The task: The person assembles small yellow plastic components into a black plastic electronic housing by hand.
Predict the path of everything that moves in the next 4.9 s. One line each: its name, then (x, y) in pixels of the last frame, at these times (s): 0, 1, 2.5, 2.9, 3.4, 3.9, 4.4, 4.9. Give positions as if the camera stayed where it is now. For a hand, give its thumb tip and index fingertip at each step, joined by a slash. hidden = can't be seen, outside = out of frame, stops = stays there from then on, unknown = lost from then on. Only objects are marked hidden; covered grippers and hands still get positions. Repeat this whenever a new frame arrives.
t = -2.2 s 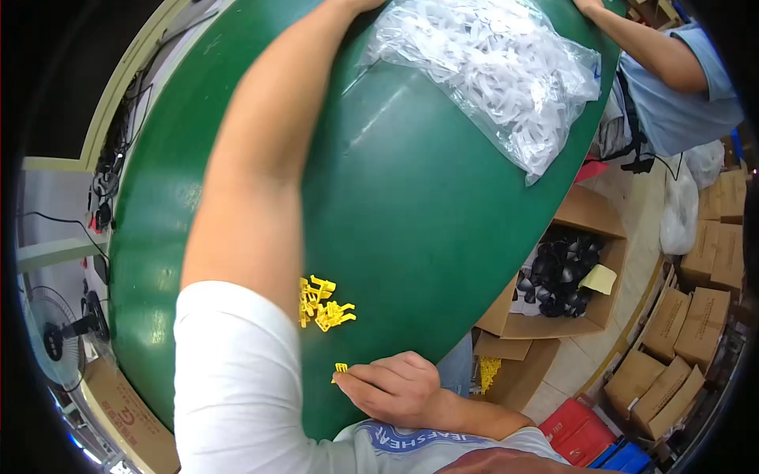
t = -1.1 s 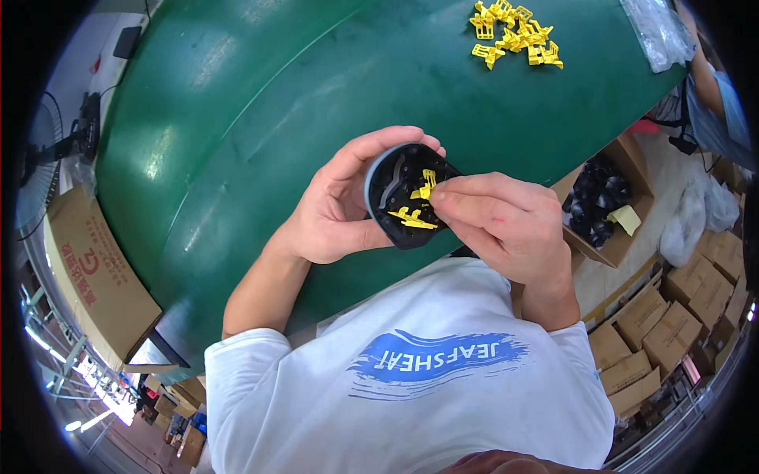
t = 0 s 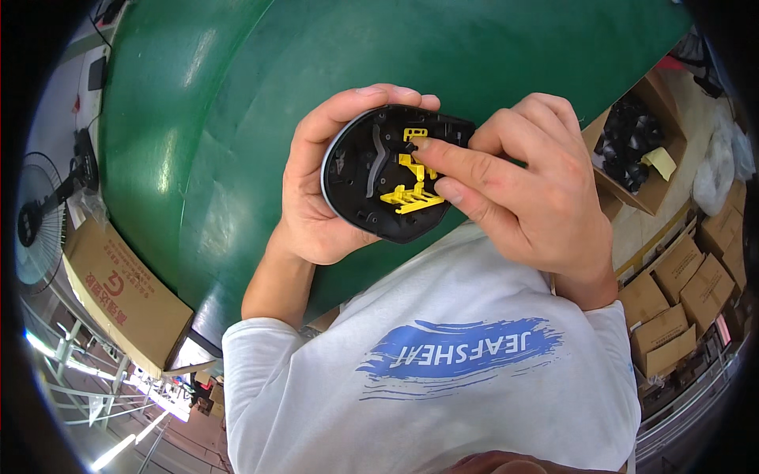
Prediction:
black mouse housing: (389, 173) (255, 302) hidden hidden hidden hidden hidden hidden
small yellow plastic clip: (414, 152) (259, 304) hidden hidden hidden hidden hidden hidden
left hand: (416, 234)/(369, 91) (242, 327)/(237, 270) unknown
right hand: (451, 188)/(430, 151) outside outside (601, 2)/outside unknown

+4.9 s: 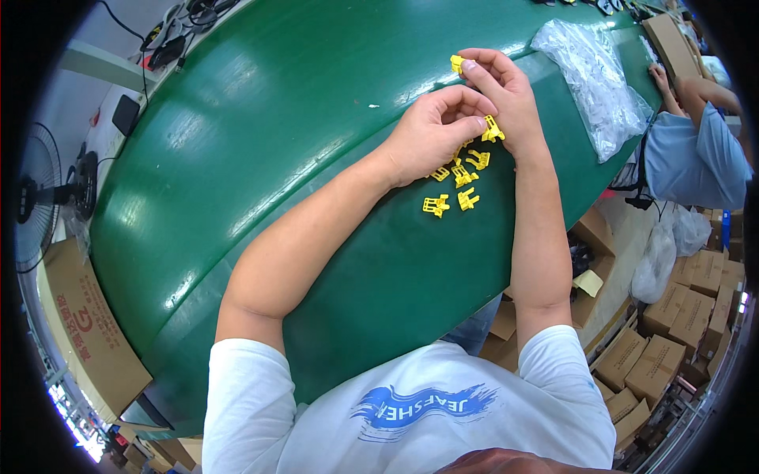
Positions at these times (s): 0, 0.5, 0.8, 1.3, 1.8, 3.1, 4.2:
small yellow plastic clip: (457, 64) (450, 75) (448, 74) (446, 71) hidden (442, 74) (440, 74)
small yellow plastic clip: (492, 130) (474, 120) (475, 121) (474, 124) (465, 137) (465, 137) hidden
left hand: (485, 124)/(492, 115) (463, 112)/(467, 105) (460, 118)/(465, 107) (464, 117)/(468, 107) (468, 106)/(474, 97) (417, 69)/(421, 60) (444, 85)/(440, 61)

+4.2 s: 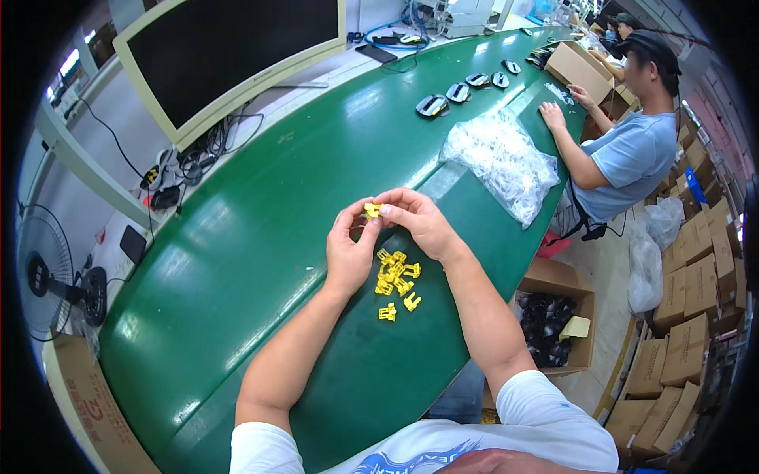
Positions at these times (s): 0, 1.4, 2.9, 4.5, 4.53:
black mouse housing: (433, 105) (413, 117) (327, 384) (193, 448) (188, 465)
small yellow plastic clip: (372, 211) hidden (343, 376) (196, 430) (190, 447)
left hand: (377, 218)/(371, 200) (420, 122)/(406, 99) (340, 414)/(325, 340) (186, 438)/(188, 405) (183, 456)/(182, 425)
right hand: (383, 209)/(374, 202) (365, 212)/(365, 209) (363, 386)/(349, 381) (398, 319)/(396, 302) (401, 317)/(400, 303)

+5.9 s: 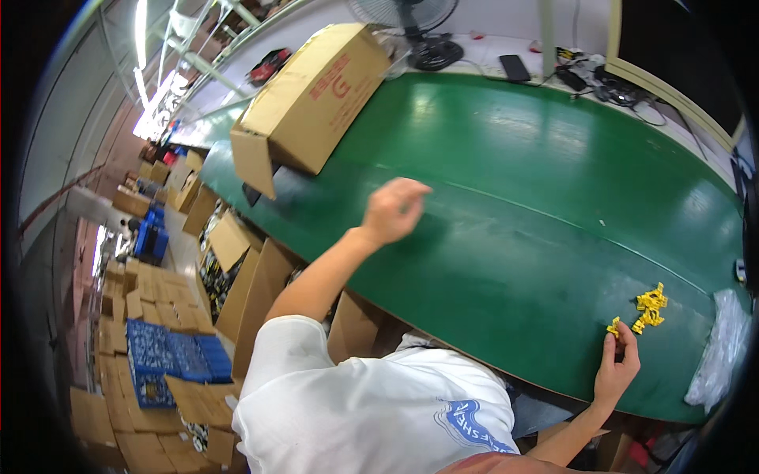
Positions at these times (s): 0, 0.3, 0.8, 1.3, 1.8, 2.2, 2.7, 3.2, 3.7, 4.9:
small yellow plastic clip: (614, 327) (618, 326) (615, 316) (606, 248) (612, 245) (608, 238) (611, 242) (616, 238) (616, 245) hidden
left hand: (414, 196)/(423, 189) (622, 208)/(628, 204) (664, 209)/(665, 207) (663, 215)/(663, 214) (665, 218)/(665, 217) (666, 214)/(667, 215) (666, 218)/(668, 222) (657, 216)/(657, 215) (656, 222)/(655, 219) (728, 263)/(736, 242)
right hand: (615, 336)/(620, 326) (617, 338)/(619, 332) (616, 329)/(619, 325) (611, 259)/(614, 252) (615, 261)/(613, 255) (612, 262)/(610, 251) (612, 266)/(612, 255) (599, 263)/(602, 251) (599, 266)/(600, 258) (557, 241)/(550, 230)

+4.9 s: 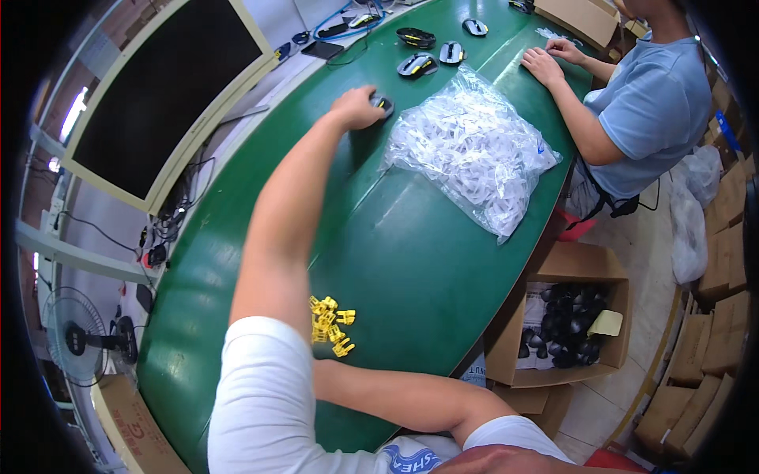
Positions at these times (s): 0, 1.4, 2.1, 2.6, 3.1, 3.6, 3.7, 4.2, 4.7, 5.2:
black mouse housing: (381, 104) (254, 401) (248, 402) (247, 404) (247, 400) (196, 440) (190, 469) outside hidden hidden
left hand: (384, 114)/(372, 88) (272, 422)/(234, 379) (267, 419)/(226, 384) (270, 419)/(224, 384) (271, 417)/(224, 381) (201, 444)/(183, 419) (192, 473)/(180, 460) outside outside (242, 334)/(232, 316)
right hand: (260, 375)/(252, 373) (270, 402)/(262, 398) (273, 402)/(257, 392) (270, 405)/(255, 393) (268, 400)/(257, 391) (276, 399)/(260, 387) (282, 402)/(264, 393) (281, 394)/(269, 384) (283, 404)/(273, 395) (279, 330)/(270, 312)

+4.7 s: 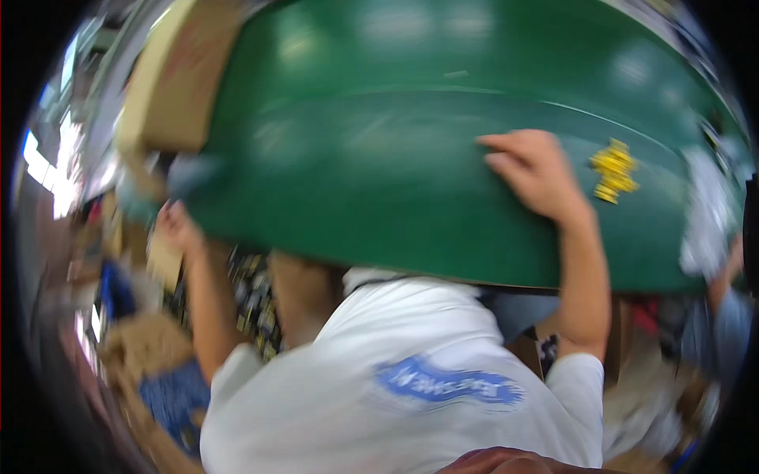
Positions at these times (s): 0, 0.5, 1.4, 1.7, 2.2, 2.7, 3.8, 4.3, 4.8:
black mouse housing: hidden (735, 156) (711, 139) (679, 82) (542, 99) (488, 101) (506, 152) (499, 154) (497, 176)
small yellow plastic clip: hidden hidden hidden (579, 130) (579, 130) (547, 156) (507, 178) (507, 186) (497, 186)
left hand: (179, 201)/(172, 198) (532, 76)/(543, 58) (697, 133)/(698, 116) (625, 47)/(618, 42) (475, 156)/(502, 96) (483, 174)/(516, 113) (473, 212)/(520, 140) (467, 211)/(518, 137) (471, 221)/(522, 162)
right hand: (499, 161)/(492, 143) (607, 128)/(620, 115) (610, 128)/(609, 120) (594, 117)/(598, 112) (618, 137)/(623, 133) (546, 163)/(553, 160) (504, 202)/(510, 185) (505, 209)/(513, 190) (496, 208)/(501, 196)

